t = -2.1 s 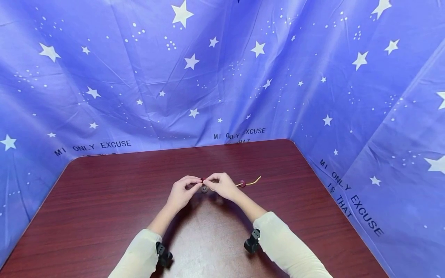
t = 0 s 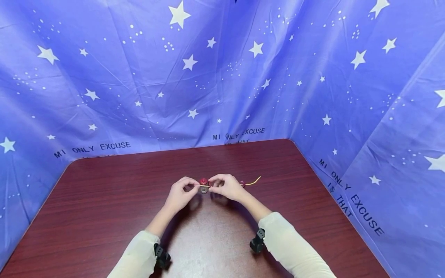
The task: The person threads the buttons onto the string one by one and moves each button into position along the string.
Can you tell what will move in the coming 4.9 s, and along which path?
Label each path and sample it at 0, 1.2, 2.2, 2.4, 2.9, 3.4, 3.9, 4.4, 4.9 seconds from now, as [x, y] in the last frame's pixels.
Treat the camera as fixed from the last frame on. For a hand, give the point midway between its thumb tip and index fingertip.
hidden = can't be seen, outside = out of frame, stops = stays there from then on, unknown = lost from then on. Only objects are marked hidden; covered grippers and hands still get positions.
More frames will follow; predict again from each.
yellow string: [248, 184] [213, 186] [219, 186] [220, 186] [222, 186] [224, 186] [226, 185] stops
dark magenta button: [209, 185] [217, 184] [223, 183] [223, 183] [226, 183] [228, 183] [231, 183] [234, 183] [237, 182]
right hand: [212, 187] [219, 186] [225, 186] [225, 186] [228, 186] [230, 186] [233, 185] [236, 185] [238, 185]

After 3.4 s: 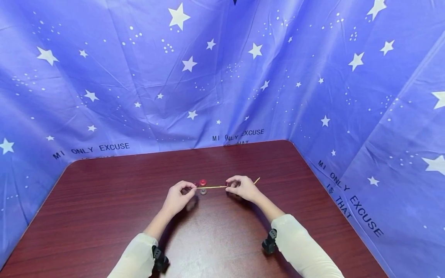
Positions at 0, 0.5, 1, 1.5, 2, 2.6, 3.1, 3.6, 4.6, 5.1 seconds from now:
dark magenta button: [227, 185] [230, 184] [233, 184] [236, 183] [239, 184] [241, 184] [242, 184] stops
right hand: [229, 187] [232, 186] [235, 186] [238, 186] [241, 186] [243, 186] [244, 185] [246, 186] stops

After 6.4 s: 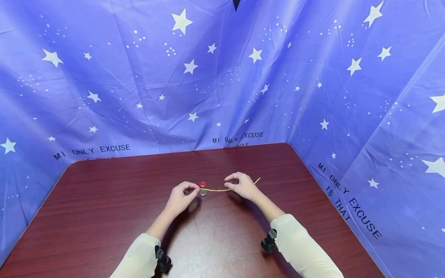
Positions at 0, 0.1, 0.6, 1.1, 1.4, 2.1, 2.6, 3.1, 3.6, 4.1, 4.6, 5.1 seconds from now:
yellow string: [227, 190] [226, 191] [249, 186] [240, 188] [240, 188] [241, 188] [242, 188] [247, 186] stops
right hand: [228, 184] [225, 185] [214, 188] [207, 191] [209, 192] [212, 190] stops

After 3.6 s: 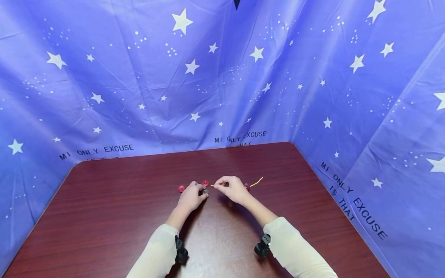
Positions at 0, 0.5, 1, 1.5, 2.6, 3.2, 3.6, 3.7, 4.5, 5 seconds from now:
left hand: [210, 194] [209, 194] [209, 191] [208, 190] [210, 185] stops

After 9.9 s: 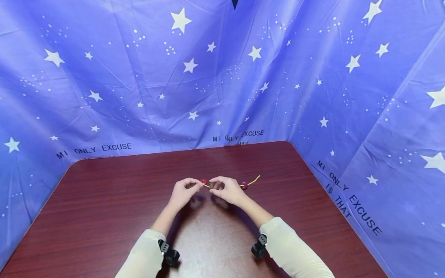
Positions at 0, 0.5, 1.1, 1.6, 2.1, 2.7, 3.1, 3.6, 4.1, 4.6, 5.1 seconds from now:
yellow string: [241, 186] [211, 186] [216, 185] [220, 184] [224, 183] [228, 184] stops
gray-brown button: [211, 185] [215, 184] [220, 183] [225, 183] [229, 182] [234, 183] [237, 182] [240, 182] stops
right hand: [213, 187] [217, 186] [222, 185] [227, 185] [230, 184] [236, 185] [239, 184] [242, 183] stops

